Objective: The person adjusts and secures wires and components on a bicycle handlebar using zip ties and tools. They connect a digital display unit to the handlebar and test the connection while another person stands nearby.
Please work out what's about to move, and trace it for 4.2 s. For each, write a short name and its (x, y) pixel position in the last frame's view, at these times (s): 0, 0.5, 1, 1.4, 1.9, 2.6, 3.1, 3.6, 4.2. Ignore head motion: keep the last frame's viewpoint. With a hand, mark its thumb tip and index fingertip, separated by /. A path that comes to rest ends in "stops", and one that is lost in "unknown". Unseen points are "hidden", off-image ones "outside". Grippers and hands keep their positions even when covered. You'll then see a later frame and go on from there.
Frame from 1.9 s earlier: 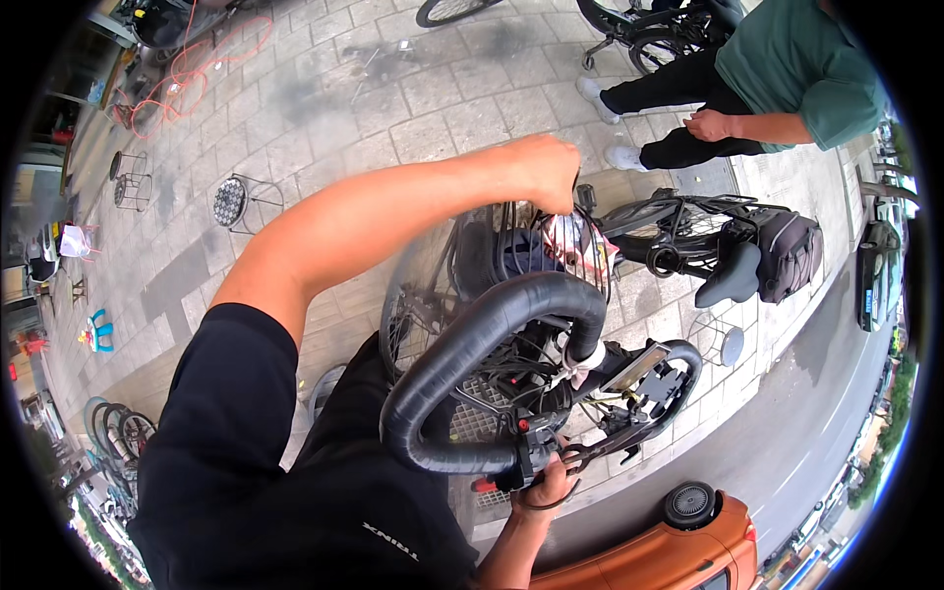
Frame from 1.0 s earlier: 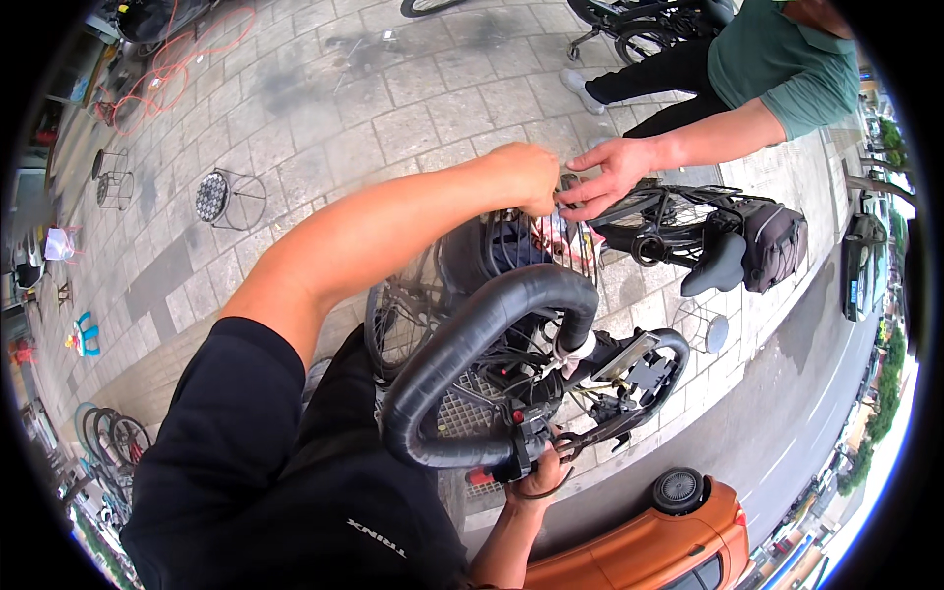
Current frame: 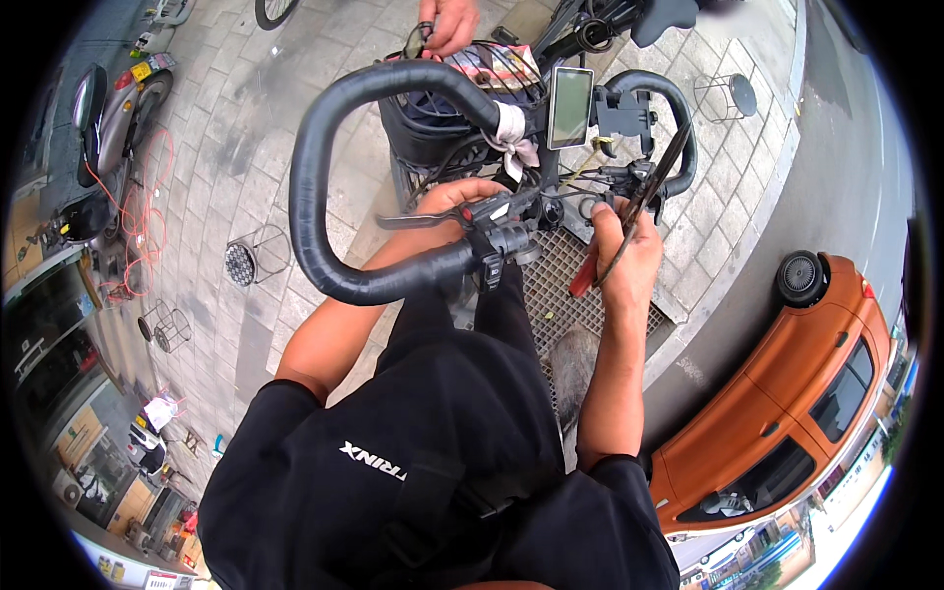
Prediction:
large metal scissors: (637, 204) (596, 178) (644, 201) (613, 98) (611, 124) (562, 182) (554, 281) (515, 301) (490, 308)
red-handled screwdriver: (586, 273) (560, 268) (574, 260) (609, 211) (604, 235) (559, 290) hidden hidden hidden
pale pink cloth strap: (513, 139) (513, 139) (513, 139) (513, 139) (513, 139) (491, 137) (504, 129) (478, 126) (466, 84)
left hand: (496, 203)/(508, 201) (495, 173)/(506, 175) (477, 155)/(473, 154) (493, 139)/(494, 133) (489, 160)/(501, 154) (452, 130)/(470, 131) (495, 143)/(498, 136) (464, 127)/(474, 139) (413, 26)/(421, 43)
right hand: (600, 205)/(604, 210) (547, 199)/(555, 209) (590, 200)/(587, 196) (562, 112)/(595, 120) (586, 143)/(592, 145) (568, 208)/(569, 203) (555, 291)/(560, 283) (497, 325)/(516, 329) (460, 334)/(477, 333)

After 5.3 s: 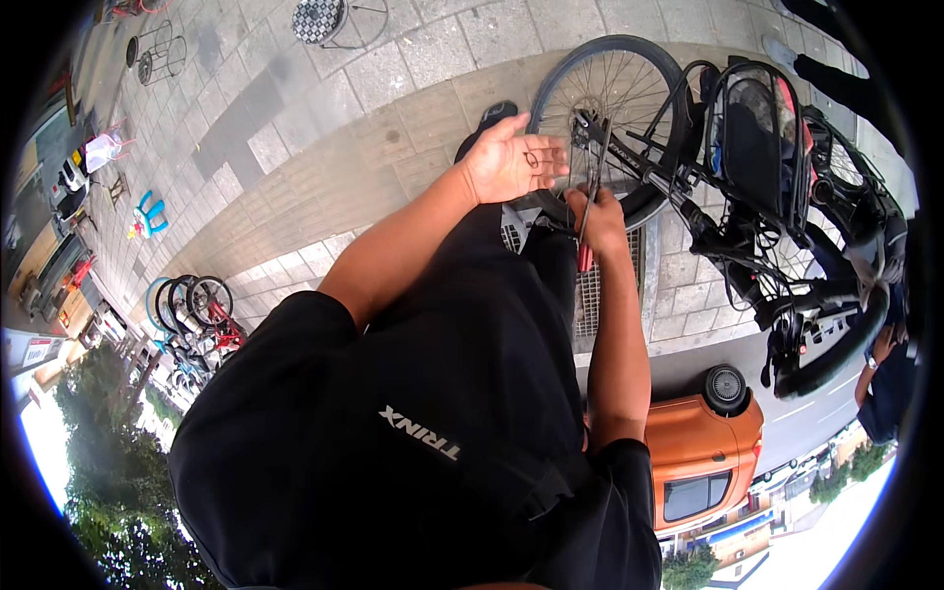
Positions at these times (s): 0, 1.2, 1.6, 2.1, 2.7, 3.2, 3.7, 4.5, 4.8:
large metal scissors: (594, 184) (530, 15) stops
red-handled screwdriver: (586, 255) (528, 101) (520, 62) stops
left hand: (526, 118)/(563, 146) (477, 100)/(483, 99) (488, 71)/(487, 63) (465, 116)/(463, 112) (743, 214)/(750, 205) (778, 259)/(775, 246) (780, 260)/(771, 256) (782, 276)/(770, 270) (785, 272)/(774, 268)
right hand: (572, 195)/(579, 202) (532, 68)/(536, 71) (535, 72)/(543, 75) (532, 210)/(527, 213) (693, 304)/(688, 292) (724, 333)/(720, 319) (712, 324)/(710, 315) (728, 321)/(740, 300) (735, 301)/(730, 278)

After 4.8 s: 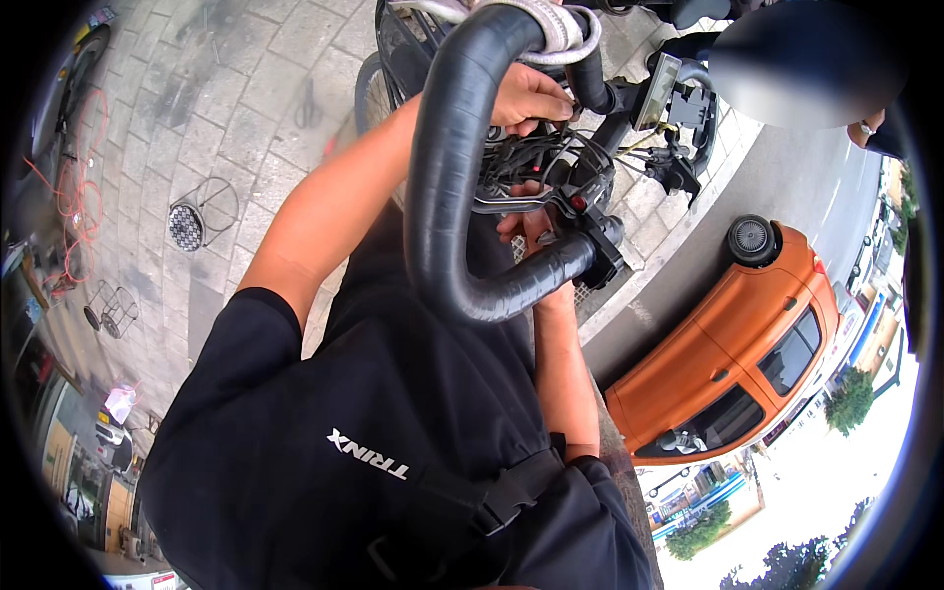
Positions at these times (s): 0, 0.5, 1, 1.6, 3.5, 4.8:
thin black cable with connector: (569, 118) (540, 125) (540, 129) (559, 106) (559, 110) (567, 107)
left hand: (574, 114)/(570, 121) (530, 130)/(532, 120) (536, 128)/(531, 120) (569, 83)/(580, 90) (563, 87)/(566, 95) (568, 101)/(563, 98)
right hand: (530, 204)/(523, 183) (519, 210)/(514, 206) (531, 232)/(532, 216) (578, 219)/(568, 209) (576, 46)/(596, 52) (581, 42)/(598, 50)

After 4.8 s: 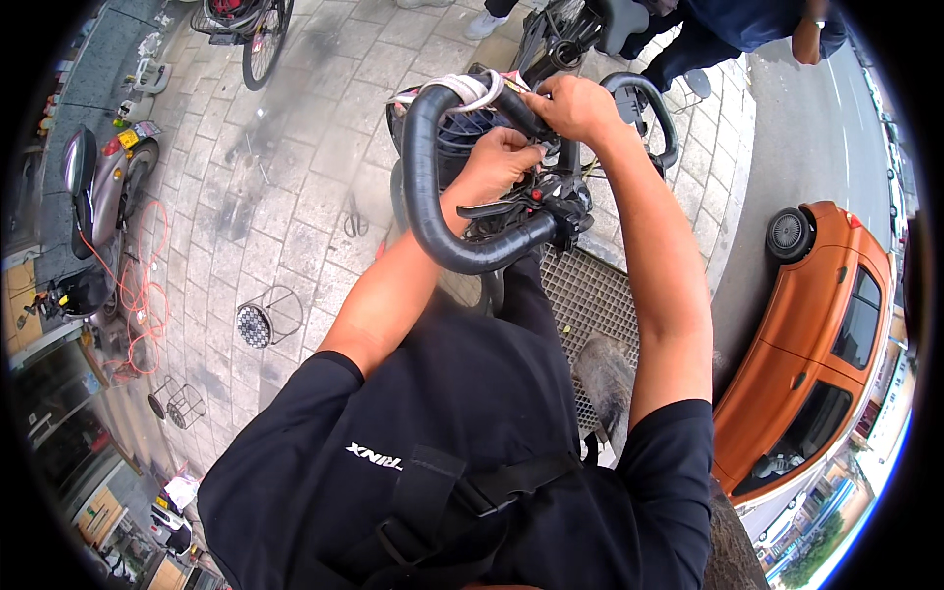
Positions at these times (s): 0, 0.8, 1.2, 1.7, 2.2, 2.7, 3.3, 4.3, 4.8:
left hand: (539, 148)/(537, 148) (519, 151)/(532, 142) (538, 155)/(538, 148) (522, 162)/(532, 150) (540, 164)/(544, 154) (545, 161)/(545, 145) (538, 175)/(539, 160) (543, 129)/(549, 131) (539, 139)/(551, 145)
right hand: (527, 98)/(547, 100) (525, 98)/(546, 101) (525, 100)/(549, 104) (526, 99)/(548, 101) (533, 100)/(550, 99) (535, 99)/(552, 98) (534, 99)/(552, 99) (550, 99)/(574, 93) (578, 139)/(586, 130)

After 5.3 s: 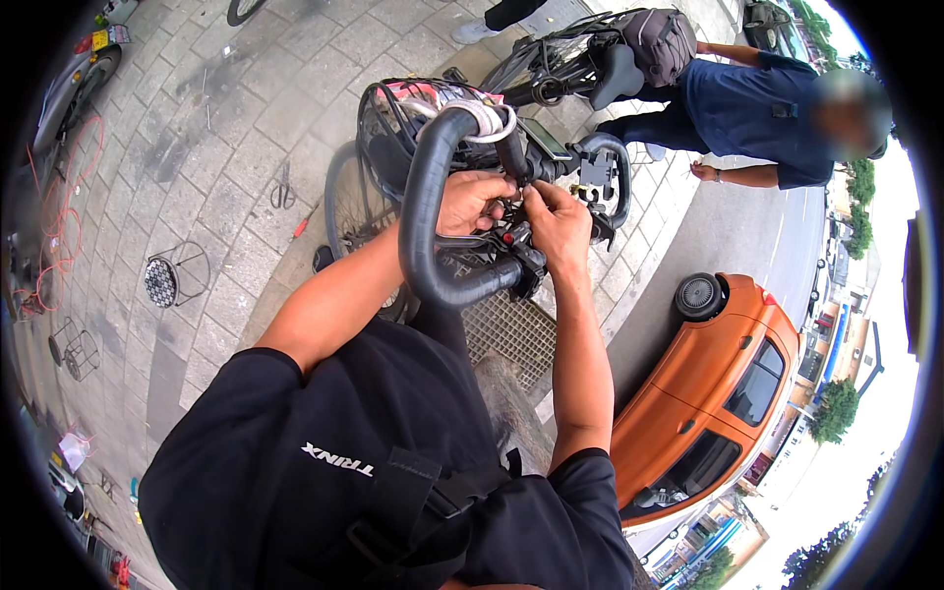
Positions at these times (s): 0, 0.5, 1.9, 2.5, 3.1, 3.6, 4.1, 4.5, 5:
left hand: (511, 188)/(520, 188) (514, 185)/(520, 191) (519, 188)/(522, 195) (525, 189)/(525, 195) (513, 186)/(501, 181) (517, 187)/(504, 189) (526, 188)/(515, 193) stops
right hand: (532, 191)/(536, 187) (535, 185)/(535, 187) (541, 185)/(543, 194) (537, 188)/(536, 201) (521, 185)/(533, 203) (527, 188)/(545, 194) (531, 189)/(549, 198) (552, 170)/(557, 179) (579, 190)/(564, 191)

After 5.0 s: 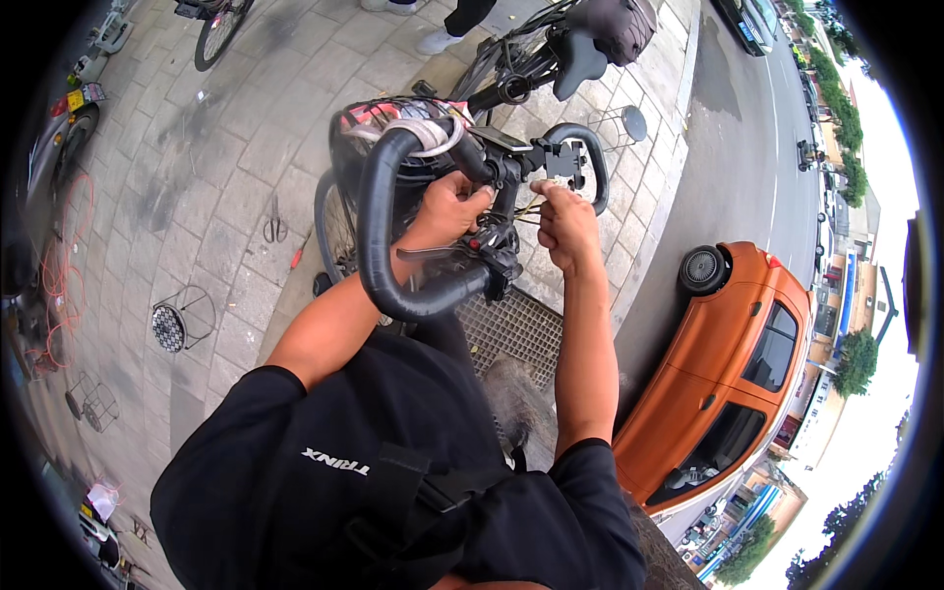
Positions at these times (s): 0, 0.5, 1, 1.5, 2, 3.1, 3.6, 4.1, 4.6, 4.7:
thin black cable with connector: (493, 198) (488, 196) (490, 194) (492, 195) (492, 196) (475, 193) (471, 199) (472, 199) hidden hidden
left hand: (490, 192)/(488, 192) (485, 187)/(482, 193) (486, 186)/(482, 200) (492, 190)/(490, 194) (493, 192)/(493, 181) (466, 185)/(478, 181) (469, 247)/(470, 229) (467, 207)/(476, 197) (503, 196)/(509, 174) (503, 195)/(509, 174)
right hand: (551, 185)/(536, 188) (525, 184)/(527, 190) (525, 182)/(518, 186) (525, 194)/(531, 190) (532, 186)/(538, 164) (530, 183)/(537, 166) (534, 183)/(543, 172) (530, 184)/(540, 169) (527, 186)/(538, 167) (529, 185)/(535, 162)

